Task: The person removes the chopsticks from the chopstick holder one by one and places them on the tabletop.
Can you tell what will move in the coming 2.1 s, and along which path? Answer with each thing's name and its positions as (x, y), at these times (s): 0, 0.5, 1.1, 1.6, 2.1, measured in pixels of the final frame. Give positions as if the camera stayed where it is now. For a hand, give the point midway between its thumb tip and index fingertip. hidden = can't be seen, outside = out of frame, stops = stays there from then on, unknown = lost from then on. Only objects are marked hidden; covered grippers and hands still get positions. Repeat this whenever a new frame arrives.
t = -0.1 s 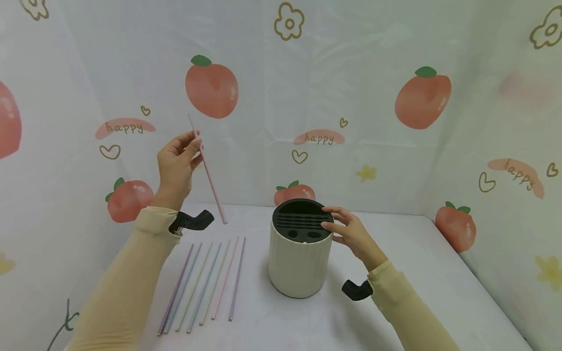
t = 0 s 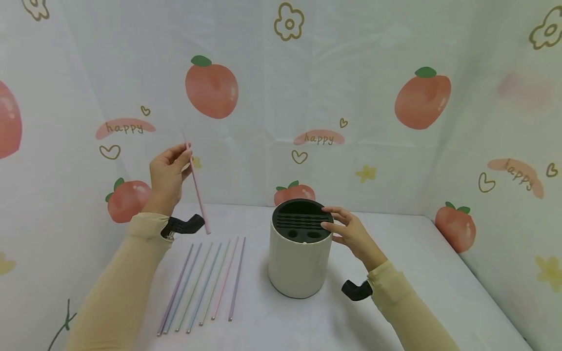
pink chopstick: (197, 183) (166, 258) (169, 284) stops
left hand: (187, 147) (175, 221) (175, 256) stops

